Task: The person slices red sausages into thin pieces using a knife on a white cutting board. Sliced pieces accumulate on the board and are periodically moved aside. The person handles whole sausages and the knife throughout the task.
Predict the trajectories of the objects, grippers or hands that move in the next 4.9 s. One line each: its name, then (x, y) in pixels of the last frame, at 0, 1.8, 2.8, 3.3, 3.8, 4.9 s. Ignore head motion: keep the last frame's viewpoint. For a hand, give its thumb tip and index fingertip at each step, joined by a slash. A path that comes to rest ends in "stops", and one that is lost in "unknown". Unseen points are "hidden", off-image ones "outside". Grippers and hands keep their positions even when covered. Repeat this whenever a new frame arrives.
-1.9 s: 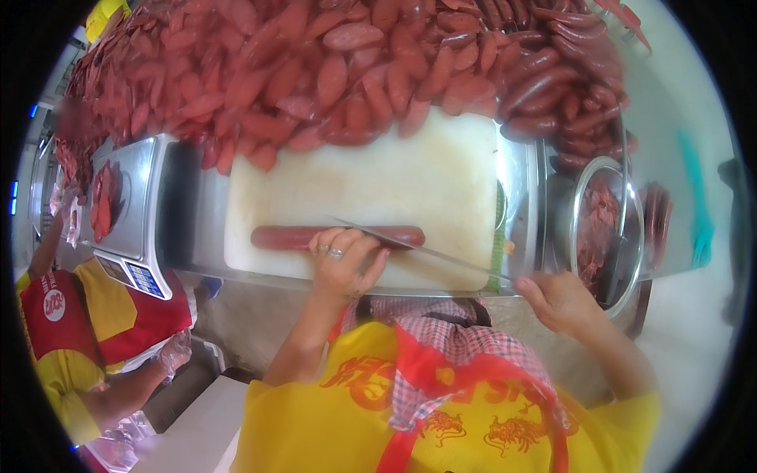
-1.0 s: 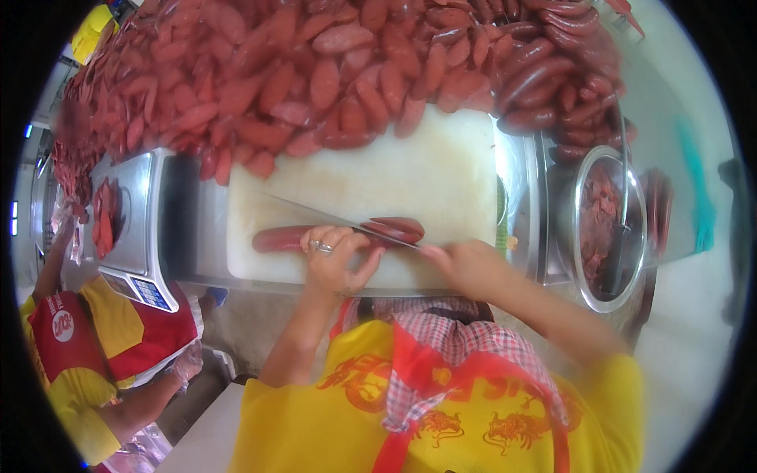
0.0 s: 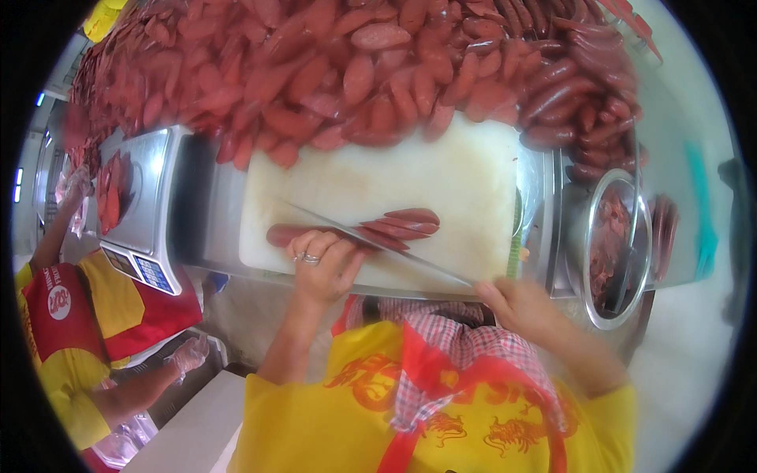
long kitchen knife: (396, 253) (308, 235) (377, 274) (277, 232) (483, 244) (515, 189)
red sausage: (352, 234) (349, 231) (351, 226) (349, 225) (373, 220) hidden
left hand: (358, 254)/(354, 247) (320, 260)/(312, 254) (303, 254)/(293, 246) (298, 254)/(289, 248) (331, 210)/(312, 193) (519, 2)/outside
right hand: (476, 285)/(495, 303) (362, 258)/(389, 270) (451, 303)/(467, 318) (332, 252)/(364, 267) (519, 287)/(510, 335) (533, 245)/(498, 281)

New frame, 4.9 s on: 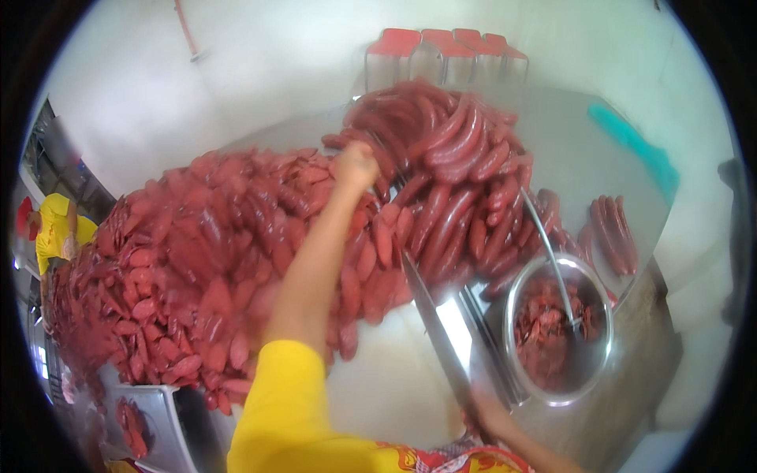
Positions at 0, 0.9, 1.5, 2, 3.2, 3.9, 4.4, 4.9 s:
long kitchen knife: (441, 345) (503, 316) (410, 390) (419, 409) (429, 446) (420, 450) (410, 452) (361, 442)
long red sausage: hidden (358, 360) (342, 428) (338, 441) (335, 441) (333, 441) (332, 441) (325, 441)
left hand: (368, 159)/(365, 154) (311, 394)/(303, 383) (346, 439)/(320, 417) (379, 444)/(374, 433) (387, 445)/(379, 443) (374, 448)/(367, 445) (363, 450)/(355, 446) (351, 451)/(344, 448)
right hand: (477, 381)/(463, 420) (516, 397)/(482, 426) (471, 425)/(479, 426) (478, 433)/(487, 428) (494, 454)/(514, 451) (479, 461)/(498, 458) (471, 464)/(487, 459) (430, 456)/(449, 450)

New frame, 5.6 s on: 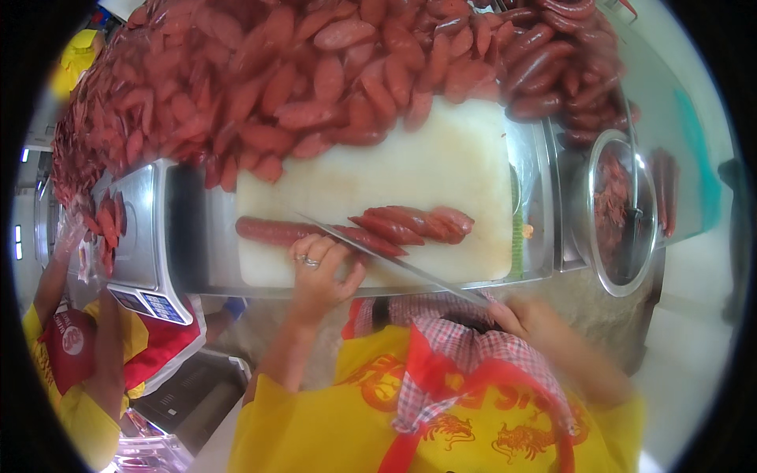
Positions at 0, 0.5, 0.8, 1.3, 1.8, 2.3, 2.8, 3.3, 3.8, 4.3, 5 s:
long kitchen knife: (408, 267) (352, 230) (420, 208) (460, 275) (447, 272) (383, 234) (381, 242) (421, 281) (409, 275) (349, 237) (356, 248)
long red sausage: (341, 236) (338, 237) (365, 245) (375, 238) (373, 237) (374, 233) (374, 232) (372, 233) (374, 226) stops
left hand: (352, 260)/(349, 249) (333, 250)/(309, 230) (370, 256)/(338, 227) (395, 258)/(398, 252) (385, 256)/(382, 248) (370, 254)/(370, 246) (367, 255)/(363, 247) (356, 257)/(352, 244) (342, 253)/(339, 239) (327, 249)/(322, 238) (321, 247)/(312, 238)
right hand: (483, 302)/(494, 314) (408, 250)/(431, 273) (479, 248)/(482, 266) (528, 311)/(539, 328) (518, 308)/(525, 321) (441, 263)/(457, 277) (435, 271)/(453, 291) (491, 316)/(503, 331) (483, 314)/(496, 328) (418, 274)/(434, 284) (418, 278)/(440, 298)

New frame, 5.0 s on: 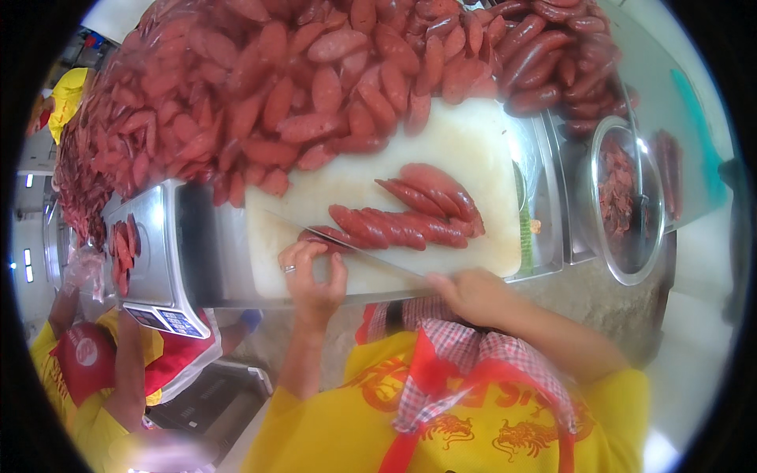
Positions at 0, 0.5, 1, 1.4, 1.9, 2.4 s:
long kitchen knife: (367, 254) (402, 280) (375, 251) (503, 228) (480, 214) outside
long red sausage: (384, 229) (384, 229) (383, 225) (428, 221) (431, 153) hidden
left hand: (332, 256)/(323, 248) (323, 254)/(317, 248) (317, 247)/(303, 239) (388, 180)/(384, 172) (460, 165)/(396, 148) outside
right hand: (428, 281)/(452, 299) (480, 312)/(496, 328) (435, 270)/(459, 294) (544, 260)/(542, 307) (522, 234)/(523, 285) (565, 49)/(549, 111)

